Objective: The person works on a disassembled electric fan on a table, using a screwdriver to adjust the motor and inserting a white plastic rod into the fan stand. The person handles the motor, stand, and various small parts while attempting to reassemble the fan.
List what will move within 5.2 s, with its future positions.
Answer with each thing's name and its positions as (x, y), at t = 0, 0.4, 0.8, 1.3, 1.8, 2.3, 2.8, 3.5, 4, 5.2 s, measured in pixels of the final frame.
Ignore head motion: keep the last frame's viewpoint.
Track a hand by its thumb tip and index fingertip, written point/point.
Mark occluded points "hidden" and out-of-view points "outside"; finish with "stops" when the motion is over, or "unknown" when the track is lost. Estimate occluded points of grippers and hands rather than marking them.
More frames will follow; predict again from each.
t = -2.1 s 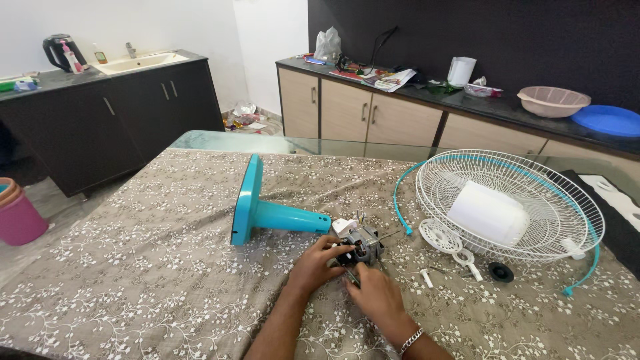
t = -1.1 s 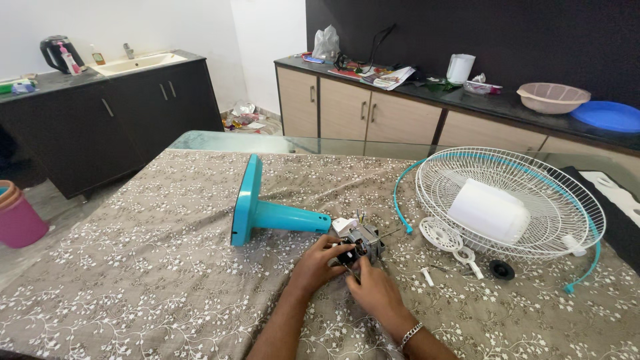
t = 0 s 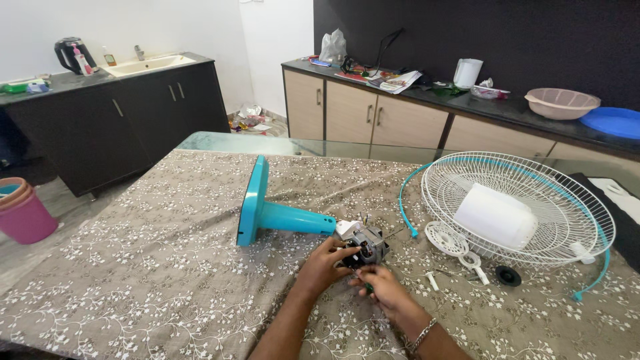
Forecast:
right hand: (361, 272)/(358, 272) (358, 279)/(360, 274) (364, 279)/(366, 275) (361, 279)/(363, 275) (361, 276)/(364, 272) (361, 281)/(369, 278) (363, 278)/(370, 276) (360, 279)/(365, 281) (367, 281)/(367, 276) (368, 283)/(371, 283)

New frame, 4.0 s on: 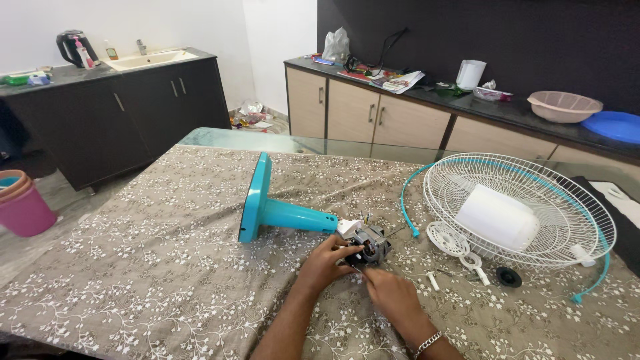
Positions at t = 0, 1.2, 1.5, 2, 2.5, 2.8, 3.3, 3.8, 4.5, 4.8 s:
green-handled screwdriver: (363, 275) (361, 274) (371, 277) (367, 273) (366, 272) (365, 273) (442, 273) (459, 280) stops
left hand: (355, 273)/(361, 247) (355, 274)/(362, 247) (356, 273)/(363, 246) (358, 274)/(363, 246) (357, 273)/(362, 247) (356, 272)/(362, 245) (360, 275)/(359, 237) (356, 273)/(361, 242) (342, 247)/(341, 235) (315, 230)/(308, 240)
right hand: (367, 279)/(367, 274) (368, 281)/(371, 281) (366, 278)/(362, 285) (368, 277)/(373, 276) (362, 270)/(365, 279) (365, 270)/(358, 281) (428, 272)/(426, 269) (447, 278)/(455, 273) (357, 270)/(386, 230) (353, 275)/(374, 235)

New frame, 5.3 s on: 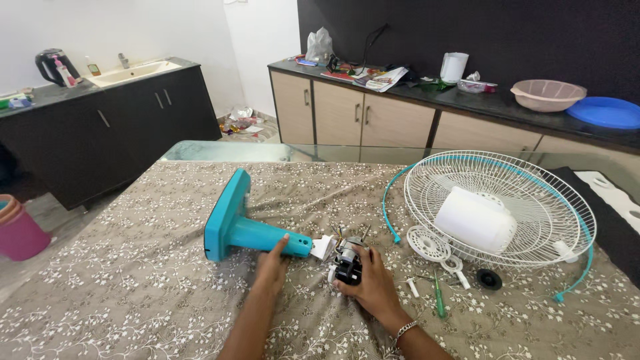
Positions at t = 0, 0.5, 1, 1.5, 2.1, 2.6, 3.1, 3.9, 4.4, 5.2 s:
fan motor with white bracket: (347, 261) (350, 258) (348, 260) (349, 261) (350, 260) (350, 256) (353, 251) stops
short white plastic rod: (413, 288) (413, 288) (413, 288) (413, 288) (413, 288) (414, 280) (376, 250) (372, 258) stops
left hand: (285, 238)/(281, 238) (293, 228)/(297, 231) (297, 232)/(296, 231) (296, 233)/(299, 234) (306, 247)/(294, 258) (344, 285)/(358, 261) (348, 280)/(353, 249) (352, 268)/(354, 241) stops
right hand: (334, 283)/(356, 245) (336, 277)/(363, 245) (333, 288)/(360, 243) (338, 288)/(356, 246) (355, 274)/(368, 242) (408, 288)/(415, 276) (384, 247)/(382, 246) (379, 260)/(378, 256) (378, 260)/(378, 255) (380, 260)/(374, 250)

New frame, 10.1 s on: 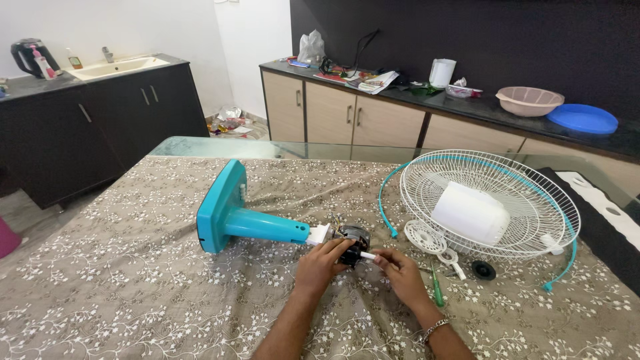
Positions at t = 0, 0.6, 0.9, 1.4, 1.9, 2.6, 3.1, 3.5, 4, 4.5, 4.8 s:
left hand: (347, 267)/(351, 239) (348, 266)/(352, 239) (349, 265)/(352, 238) (348, 267)/(352, 238) (348, 267)/(351, 239) (347, 266)/(339, 244) stops

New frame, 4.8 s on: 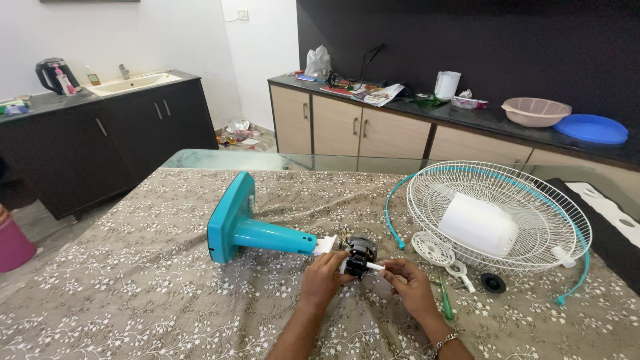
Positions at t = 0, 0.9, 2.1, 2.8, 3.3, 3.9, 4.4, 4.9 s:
teal fan stand: (250, 231) (250, 231) (250, 235) (247, 238) (244, 239) (256, 246) (252, 244) (245, 251)
short white plastic rod: (375, 267) (376, 269) (389, 264) stops
left hand: (353, 279)/(345, 253) (353, 277)/(345, 255) (271, 243)/(241, 255) (280, 249)/(275, 245) (277, 244)/(285, 244) (300, 248)/(298, 244) (296, 249)/(295, 243) (291, 252)/(288, 242)
right hand: (385, 274)/(384, 266) (381, 278)/(383, 263) (364, 281)/(383, 250) (341, 283)/(337, 242) (352, 268)/(355, 244) (361, 259)/(369, 240) (358, 263)/(365, 244) (358, 264)/(362, 238)

